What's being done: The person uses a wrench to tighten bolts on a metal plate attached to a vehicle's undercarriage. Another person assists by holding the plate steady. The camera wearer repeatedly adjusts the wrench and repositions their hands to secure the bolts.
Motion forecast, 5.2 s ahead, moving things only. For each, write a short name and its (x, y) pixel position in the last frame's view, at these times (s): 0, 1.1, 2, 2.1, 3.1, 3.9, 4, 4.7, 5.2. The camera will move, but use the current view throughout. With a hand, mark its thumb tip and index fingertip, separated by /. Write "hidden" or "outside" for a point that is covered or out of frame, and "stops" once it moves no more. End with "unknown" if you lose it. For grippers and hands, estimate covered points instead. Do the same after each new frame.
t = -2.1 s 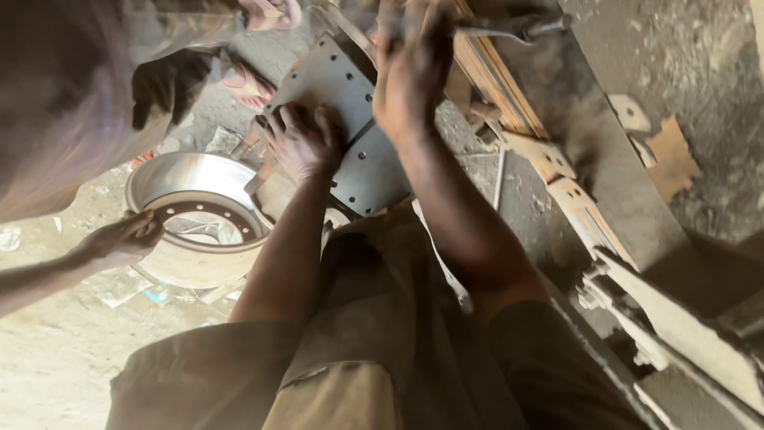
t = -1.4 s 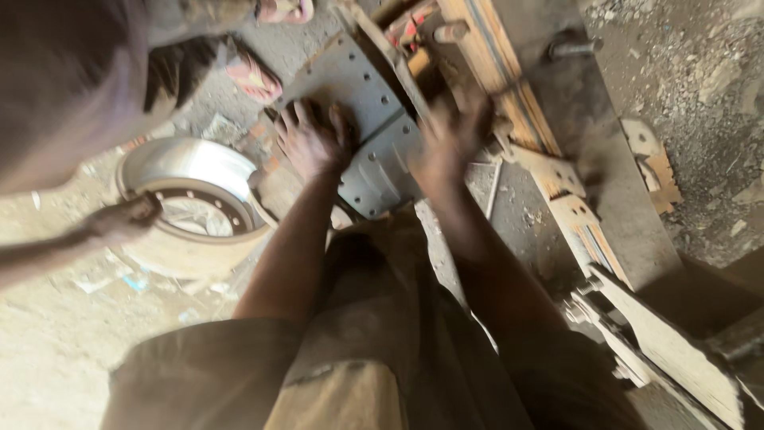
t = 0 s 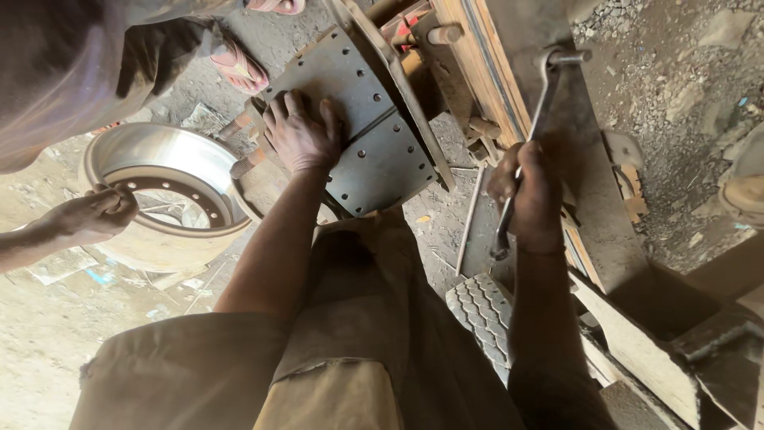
long steel ring wrench: (524, 153) (512, 151) (447, 59) (460, 116) (454, 114) (449, 62) (444, 30) (519, 155) (473, 112)
right hand: (520, 147)/(503, 164) (514, 138)/(492, 155) (481, 66)/(462, 64) (489, 99)/(464, 134) (494, 61)/(463, 90) (495, 47)/(463, 31) (488, 45)/(461, 30) (524, 127)/(493, 137) (496, 105)/(472, 100)

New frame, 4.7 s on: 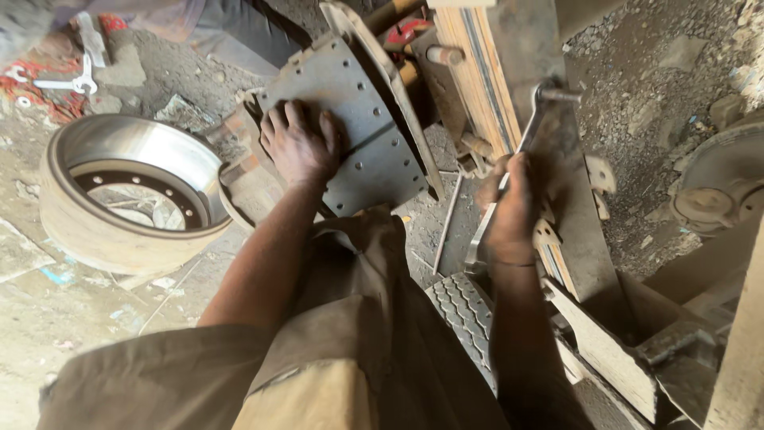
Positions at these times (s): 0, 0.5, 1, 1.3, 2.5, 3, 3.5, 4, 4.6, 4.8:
long steel ring wrench: (507, 177) (464, 132) (479, 164) (444, 96) (497, 170) (450, 101) (521, 176) (450, 76) (462, 127) (447, 71)
left hand: (325, 114)/(300, 105) (324, 115)/(299, 107) (320, 113)/(293, 104) (320, 111)/(292, 104) (323, 109)/(292, 99) (322, 110)/(291, 99) (326, 109)/(298, 100) (324, 107)/(289, 96) stops
right hand: (513, 150)/(483, 157) (487, 127)/(463, 120) (480, 136)/(471, 132) (473, 90)/(448, 76) (512, 147)/(481, 162) (482, 76)/(469, 80) (522, 160)/(499, 179) (476, 94)/(463, 76) (479, 88)/(466, 87) (476, 86)/(453, 81)

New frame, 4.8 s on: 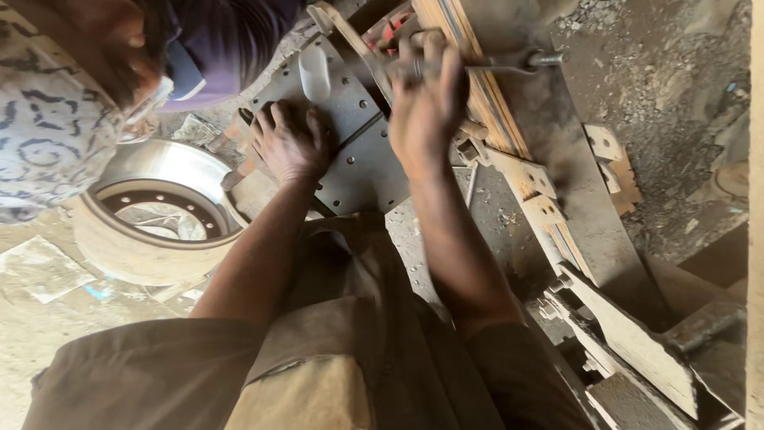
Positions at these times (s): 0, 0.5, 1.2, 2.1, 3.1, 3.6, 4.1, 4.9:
long steel ring wrench: (425, 68) (472, 142) (429, 82) (428, 79) (449, 92) (536, 191) (391, 61) (409, 50)
right hand: (455, 81)/(433, 78) (492, 121)/(472, 146) (467, 38)/(437, 59) (437, 52)/(413, 71) (373, 120)/(385, 121) (534, 217)/(516, 201) (281, 100)/(295, 101) (314, 105)/(306, 89)

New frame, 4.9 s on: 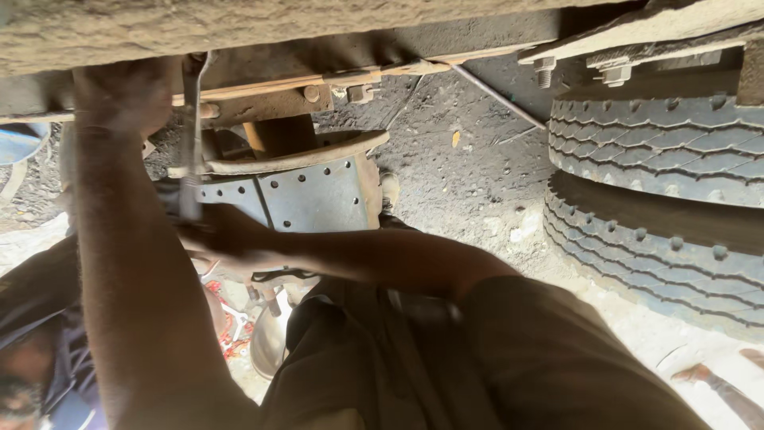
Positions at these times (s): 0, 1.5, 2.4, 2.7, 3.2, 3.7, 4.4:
long steel ring wrench: (191, 149) (268, 158) (258, 155) (202, 136) (292, 114) (239, 151) (265, 131)
left hand: (151, 62)/(167, 43) (189, 79)/(184, 61) (215, 39)/(208, 38) (204, 41)/(203, 32) (190, 32)/(198, 40) (216, 46)/(212, 43) (208, 35)/(200, 24)
right hand: (198, 240)/(190, 237) (304, 237)/(289, 212) (294, 197)/(297, 185) (166, 194)/(174, 193) (305, 145)/(318, 160) (217, 189)/(227, 176) (267, 162)/(275, 178)

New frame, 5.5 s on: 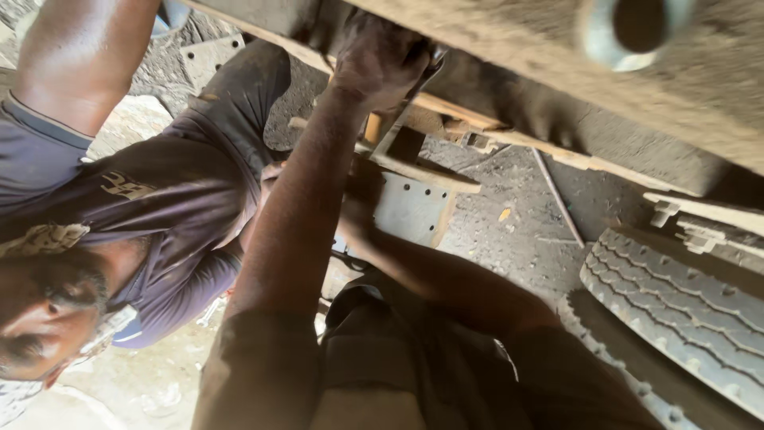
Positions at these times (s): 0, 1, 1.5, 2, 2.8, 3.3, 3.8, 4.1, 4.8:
long steel ring wrench: (387, 137) (386, 147) (481, 147) (371, 157) (370, 147) (487, 150) (518, 137) (490, 142) (390, 136)
left hand: (430, 48)/(426, 29) (423, 47)/(413, 37) (421, 52)/(421, 58) (415, 65)/(414, 62) (422, 65)/(416, 56) (428, 51)/(425, 48) (433, 51)/(436, 45) (436, 47)/(437, 44) (328, 188)/(332, 164)
right hand: (370, 185)/(373, 170) (371, 187)/(372, 182) (490, 177)/(501, 197) (350, 196)/(349, 203) (328, 173)/(327, 185) (502, 187)/(512, 215) (555, 162)/(550, 178) (519, 175)/(510, 187) (332, 172)/(337, 176)

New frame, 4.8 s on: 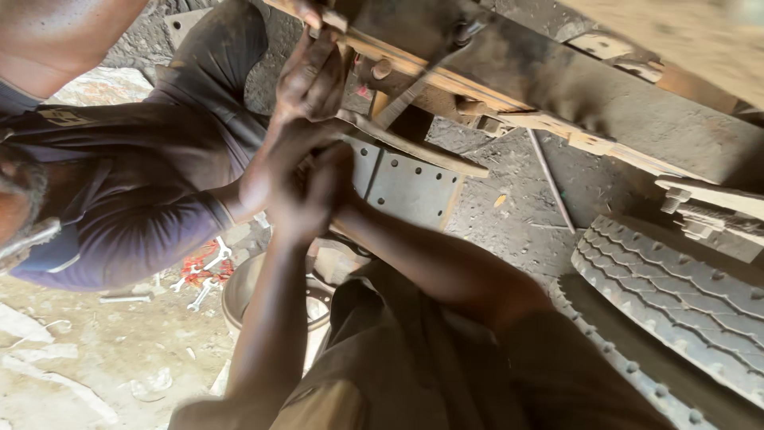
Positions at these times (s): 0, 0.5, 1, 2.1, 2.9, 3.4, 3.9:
long steel ring wrench: (396, 105) (419, 102) (434, 120) (429, 126) (488, 122) (431, 113) (384, 95)
left hand: (334, 158)/(342, 133) (357, 197)/(333, 195) (352, 184)/(323, 186) (346, 185)/(322, 190) (351, 184)/(325, 189) (356, 180)/(332, 183) (352, 182)/(327, 189)
right hand: (330, 137)/(334, 143) (380, 122)/(376, 127) (434, 120)/(426, 142) (433, 122)/(425, 144) (490, 107)/(477, 134) (391, 117)/(392, 143) (381, 92)/(367, 95)

